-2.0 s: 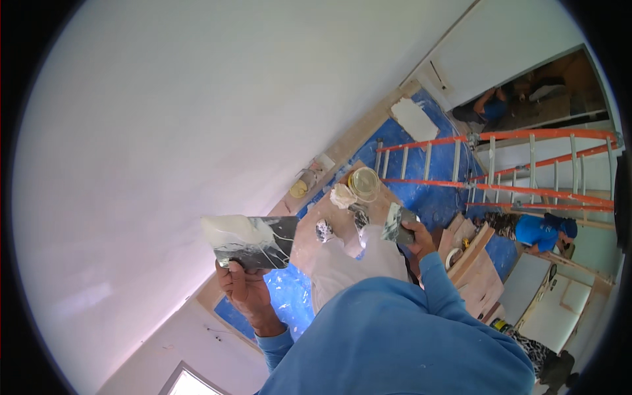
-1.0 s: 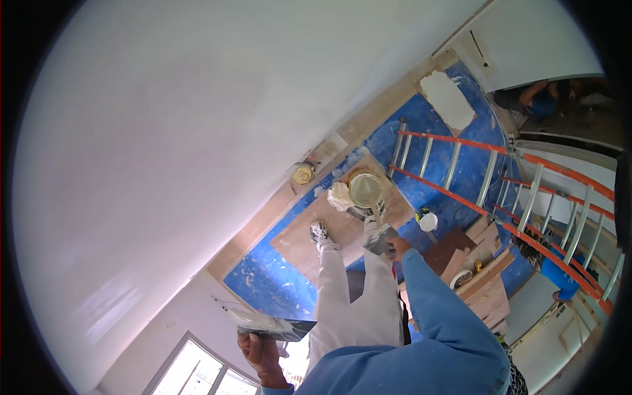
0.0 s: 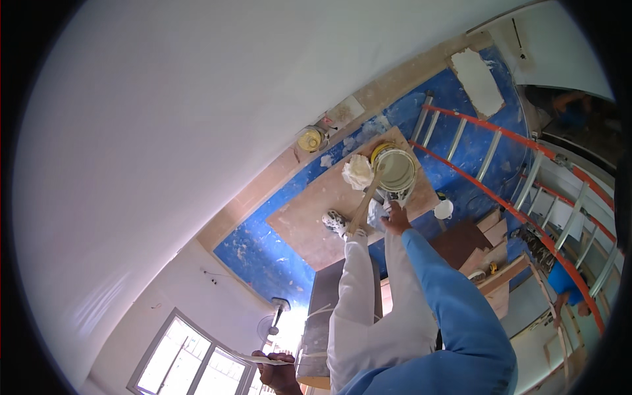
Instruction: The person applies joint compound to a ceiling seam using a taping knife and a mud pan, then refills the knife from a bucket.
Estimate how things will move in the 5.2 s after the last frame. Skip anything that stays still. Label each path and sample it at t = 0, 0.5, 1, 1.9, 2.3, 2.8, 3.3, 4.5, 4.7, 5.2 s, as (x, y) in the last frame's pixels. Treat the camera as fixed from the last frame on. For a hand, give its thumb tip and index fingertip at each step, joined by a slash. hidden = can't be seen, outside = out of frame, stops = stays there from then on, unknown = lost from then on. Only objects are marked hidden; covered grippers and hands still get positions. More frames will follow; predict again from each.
wide metal scraper blade: (265, 359) (289, 352) (289, 357) (288, 357) (262, 359) outside hidden outside outside (185, 393)
smaller metal scraper blade: (377, 214) (383, 212) (337, 229) (318, 227) (315, 243) outside hidden hidden hidden hidden
yellow compound bucket with stir stick: (394, 169) (391, 176) (343, 200) (328, 200) (328, 210) stops
left hand: (262, 364)/(254, 353) (274, 355)/(266, 342) (277, 365)/(266, 350) (270, 364)/(263, 352) (242, 365)/(235, 350) outside unknown
right hand: (379, 221)/(385, 208) (382, 203)/(388, 204) (337, 222)/(344, 222) (317, 221)/(325, 222) (318, 238)/(325, 239) outside unknown

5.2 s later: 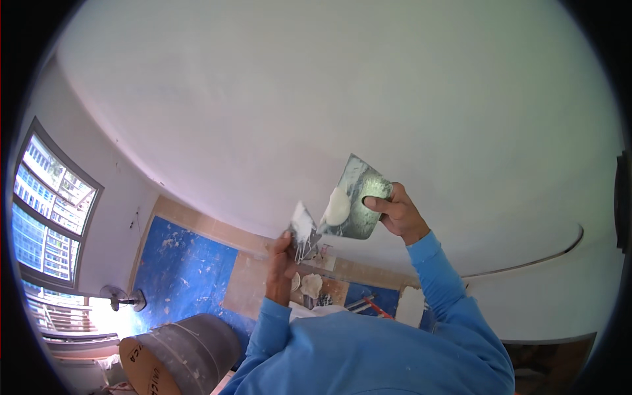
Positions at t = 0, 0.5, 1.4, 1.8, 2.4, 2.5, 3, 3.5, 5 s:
wide metal scraper blade: (304, 230) (319, 220) (324, 234) (293, 211) (309, 227) (289, 229) (319, 266) (313, 212) (349, 233)
smaller metal scraper blade: (354, 199) (347, 217) (351, 205) (374, 205) (362, 219) (367, 226) (353, 249) (370, 238) (374, 220)
left hand: (290, 232)/(298, 226) (308, 224)/(309, 209) (303, 235)/(303, 218) (274, 220)/(275, 214) (288, 226)/(299, 219) (282, 234)/(299, 230) (308, 262)/(322, 263) (294, 223)/(295, 210) (330, 229)/(334, 217)
right hand: (368, 201)/(359, 192) (374, 236)/(349, 212) (369, 228)/(355, 201) (382, 195)/(376, 190) (372, 216)/(365, 211) (376, 226)/(367, 216) (362, 251)/(355, 239) (377, 241)/(374, 227) (375, 245)/(371, 216)

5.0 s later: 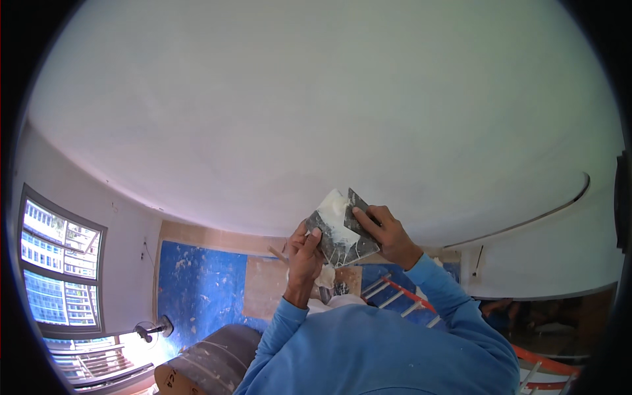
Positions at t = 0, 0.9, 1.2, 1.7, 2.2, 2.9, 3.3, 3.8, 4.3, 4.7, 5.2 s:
wide metal scraper blade: (338, 230) (340, 220) (323, 213) (351, 207) (341, 241) hidden hidden hidden hidden (362, 236) (357, 240)
smaller metal scraper blade: (360, 212) (372, 218) (378, 208) (368, 245) (443, 252) hidden hidden hidden hidden (602, 121) (575, 149)
left hand: (317, 230)/(320, 216) (314, 222)/(317, 216) (306, 218)/(309, 222) (331, 214)/(332, 213) (313, 243)/(317, 237) (306, 256)/(311, 250) (318, 260)/(323, 257) (335, 251)/(341, 247) (341, 246)/(345, 243) (345, 237)/(348, 236) (343, 239)/(345, 235)
right hand: (368, 236)/(355, 209) (376, 218)/(372, 213) (392, 224)/(380, 207) (369, 260)/(360, 250) (449, 250)/(448, 241) unknown

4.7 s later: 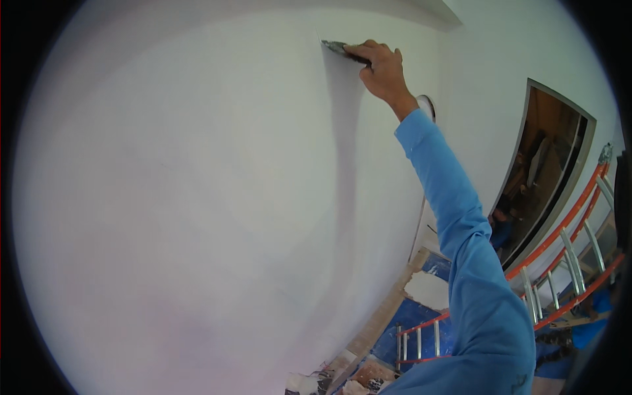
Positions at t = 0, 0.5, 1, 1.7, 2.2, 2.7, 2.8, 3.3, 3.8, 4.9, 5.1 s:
wide metal scraper blade: (302, 384) (301, 390) outside (322, 339) (316, 338) (315, 349) (312, 344) (301, 357) (294, 365) (308, 392) (309, 388)
smaller metal scraper blade: (347, 51) (362, 116) (365, 163) (340, 257) (317, 312) (327, 307) (336, 293) (325, 340) (354, 286) outside outside
left hand: outside/(293, 392) outside/(291, 394) outside (300, 350)/(301, 338) (297, 350)/(293, 336) (293, 359)/(291, 346) (291, 360)/(289, 348) (300, 365)/(291, 350) (288, 377)/(287, 373) outside outside
right hand: (371, 70)/(347, 50) (380, 134)/(360, 111) (373, 179)/(362, 159) (360, 260)/(339, 251) (333, 328)/(308, 319) (344, 311)/(320, 305) (352, 301)/(336, 290) (332, 329)/(317, 323) (363, 275)/(347, 263) outside outside

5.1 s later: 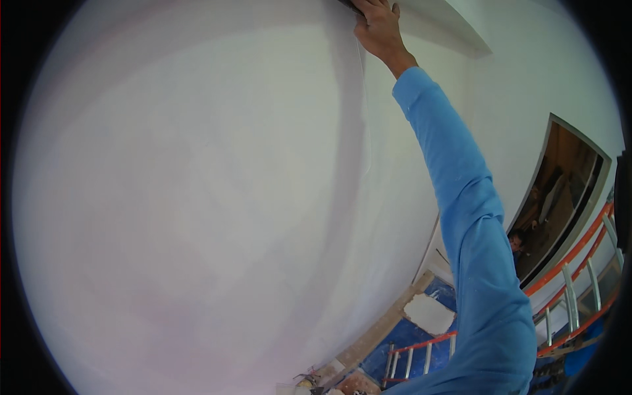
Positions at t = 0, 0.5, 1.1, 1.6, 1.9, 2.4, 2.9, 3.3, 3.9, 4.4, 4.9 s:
wide metal scraper blade: (290, 389) (289, 389) (289, 388) (294, 387) (292, 387) (291, 387) (284, 388) (298, 364) (305, 336) (295, 344) (279, 344)
smaller metal scraper blade: (351, 5) outside (349, 11) (366, 8) (359, 35) (373, 104) (373, 166) (354, 197) (306, 316) (321, 314) (309, 343)
left hand: outside outside outside outside outside/(280, 393) outside/(276, 391) (268, 394)/(269, 386) (275, 371)/(278, 358) (287, 342)/(285, 327) (274, 355)/(276, 346) (276, 357)/(273, 351)
right hand: (363, 16)/outside (376, 3)/outside (375, 13)/(359, 2) (365, 12)/outside (376, 52)/(359, 33) (385, 123)/(369, 100) (381, 184)/(371, 161) (360, 215)/(353, 196) (335, 329)/(302, 322) (346, 326)/(316, 312) (332, 354)/(303, 349)

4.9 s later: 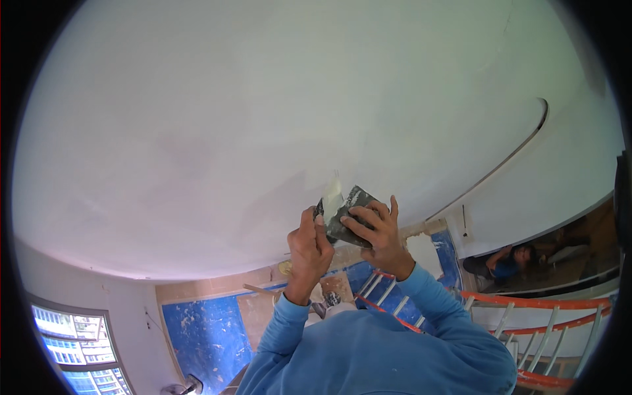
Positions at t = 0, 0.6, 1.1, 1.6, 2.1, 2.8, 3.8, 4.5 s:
wide metal scraper blade: (328, 202) (297, 258) (291, 268) (291, 269) (291, 267) (299, 270) (301, 276) (343, 236)
smaller metal scraper blade: (354, 216) (530, 18) hidden hidden hidden hidden (495, 55) (446, 108)
left hand: (318, 216)/(317, 207) (279, 266)/(282, 255) (272, 278)/(279, 270) (272, 279)/(277, 274) (272, 279)/(278, 274) (282, 283)/(282, 274) (280, 277)/(283, 266) (322, 238)/(325, 225)
right hand: (368, 240)/(346, 220) (534, 45)/(540, 23) unknown

